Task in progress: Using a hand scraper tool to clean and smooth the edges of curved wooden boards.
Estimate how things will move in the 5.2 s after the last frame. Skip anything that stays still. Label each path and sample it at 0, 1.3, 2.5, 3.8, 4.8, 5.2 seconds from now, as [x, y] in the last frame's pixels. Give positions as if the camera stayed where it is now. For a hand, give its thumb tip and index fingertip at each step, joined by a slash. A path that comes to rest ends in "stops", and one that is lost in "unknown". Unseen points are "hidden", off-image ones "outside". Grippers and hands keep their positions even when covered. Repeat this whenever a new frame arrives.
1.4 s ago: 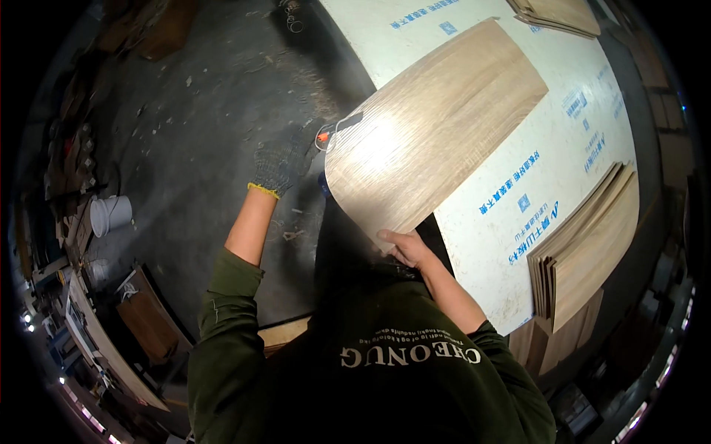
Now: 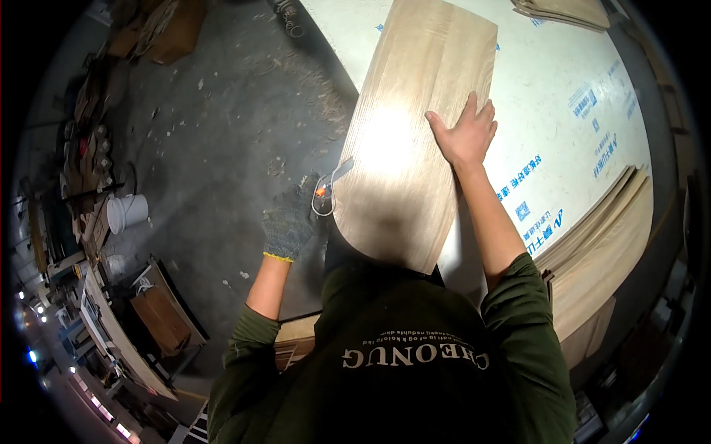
wooden board with a rounded corner: [413, 120] [414, 108] [409, 132] [419, 165] [400, 101] [408, 112]
orange-handled scraper knife: [322, 191] [361, 46] [274, 107] [279, 169] [312, 137] [318, 101]
left hand: [320, 201]/[312, 175] [360, 49]/[352, 39] [289, 114]/[287, 121] [271, 176]/[268, 164] [315, 138]/[310, 125] [321, 109]/[313, 100]
right hand: [432, 117]/[477, 96] [430, 119]/[472, 98] [440, 119]/[460, 97] [478, 126]/[484, 127] [458, 120]/[477, 106] [468, 153]/[488, 135]

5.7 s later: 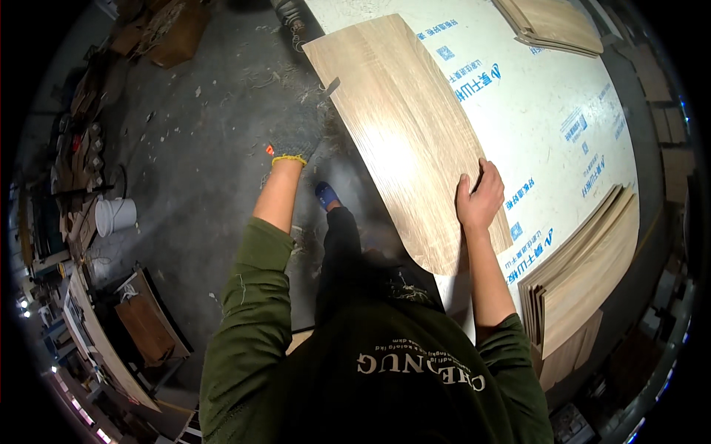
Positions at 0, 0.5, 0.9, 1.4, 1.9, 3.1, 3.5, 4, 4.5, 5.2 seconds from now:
orange-handled scraper knife: [323, 97] [312, 73] [306, 60] [262, 65] [332, 110] [305, 59] [373, 198] [315, 74] [336, 114] [350, 145]
left hand: [318, 109]/[314, 100] [306, 84]/[302, 75] [297, 71]/[294, 62] [261, 74]/[254, 73] [330, 115]/[325, 115] [308, 77]/[306, 72] [368, 184]/[370, 177] [316, 79]/[323, 66] [337, 135]/[340, 116] [357, 164]/[364, 149]
right hand: [465, 177]/[485, 160] [469, 182]/[486, 164] [471, 184]/[487, 167] [470, 183]/[485, 165] [473, 184]/[488, 166] [475, 188]/[491, 170] [477, 186]/[490, 168] [474, 184]/[489, 166] [470, 182]/[486, 162] [467, 175]/[483, 160]

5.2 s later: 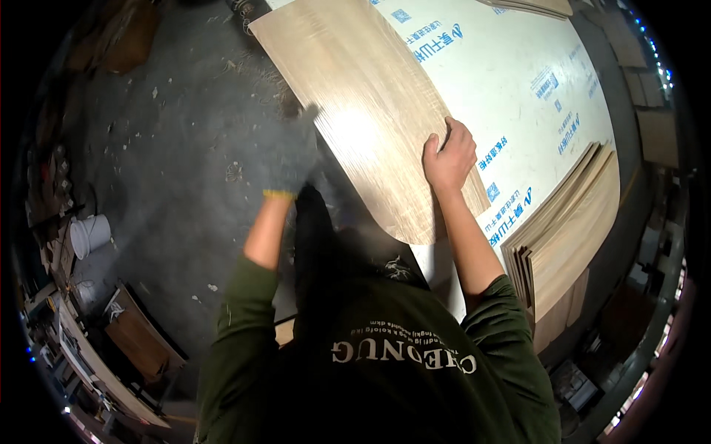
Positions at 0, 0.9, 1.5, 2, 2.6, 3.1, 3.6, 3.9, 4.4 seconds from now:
wooden board with a rounded corner: [369, 109] [402, 113] [427, 126] [423, 122] [395, 109] [385, 85] [382, 84] [374, 85] [381, 74]
orange-handled scraper knife: [304, 120] [339, 157] [332, 199] [330, 197] [297, 172] [270, 151] [317, 268] [301, 264] [277, 257]
left hand: [313, 138]/[319, 122] [342, 132]/[339, 104] [332, 206]/[341, 190] [339, 205]/[351, 187] [306, 185]/[307, 164] [277, 160]/[281, 136] [356, 239]/[350, 229] [285, 162]/[285, 143] [279, 212]/[283, 200]
right hand: [434, 138]/[449, 120] [437, 209]/[461, 193] [419, 233]/[432, 202] [414, 227]/[425, 195] [396, 172]/[400, 138] [368, 143]/[376, 110] [367, 138]/[376, 107] [365, 139]/[373, 106] [338, 202]/[336, 139]

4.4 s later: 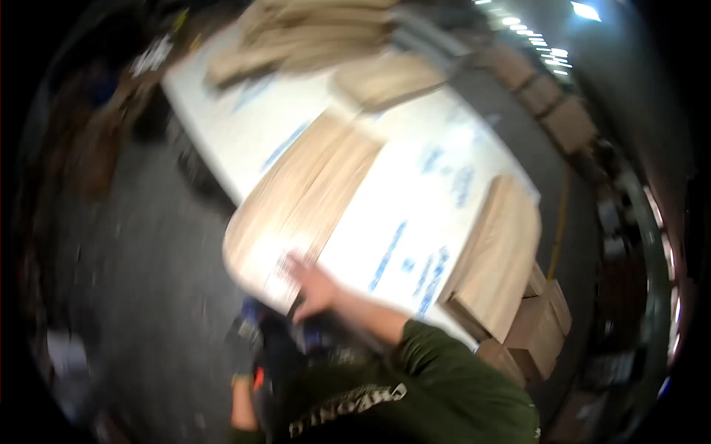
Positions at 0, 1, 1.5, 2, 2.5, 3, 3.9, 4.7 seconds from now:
wooden board with a rounded corner: [302, 202] [383, 108] [343, 180] [318, 222] [319, 219] [302, 222] [296, 224] [295, 218]
orange-handled scraper knife: [256, 364] [254, 291] [250, 294] [250, 311] [272, 370] [269, 346] [259, 333] [247, 277]
left hand: [249, 326]/[251, 317] [260, 285]/[259, 276] [260, 307]/[258, 299] [263, 318]/[258, 312] [277, 376]/[273, 363] [274, 353]/[258, 339] [259, 338]/[246, 325] [245, 283]/[237, 273]
right hand: [294, 311]/[281, 261] [450, 131]/[459, 106] [372, 245]/[376, 237] [353, 255]/[363, 246] [274, 286]/[266, 290] [275, 307]/[266, 310] [275, 295]/[263, 301] [274, 300]/[263, 302]

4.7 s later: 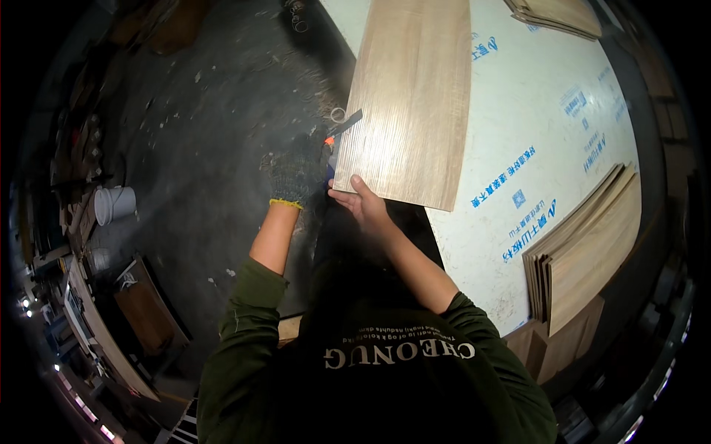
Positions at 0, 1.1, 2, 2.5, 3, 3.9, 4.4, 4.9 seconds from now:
wooden board with a rounded corner: [409, 91] [431, 108] [400, 108] stops
orange-handled scraper knife: [331, 140] [356, 122] [332, 132] [323, 130] [337, 131] [325, 113] [318, 93] [309, 76]
left hand: [326, 147]/[319, 133] [354, 128]/[347, 112] [330, 140]/[319, 126] [324, 135]/[313, 122] [340, 136]/[330, 122] [329, 116]/[317, 107] [319, 96]/[309, 89] [312, 79]/[299, 70]
right hand: [354, 175]/[339, 173] [425, 274]/[411, 273] [441, 109]/[467, 103] stops

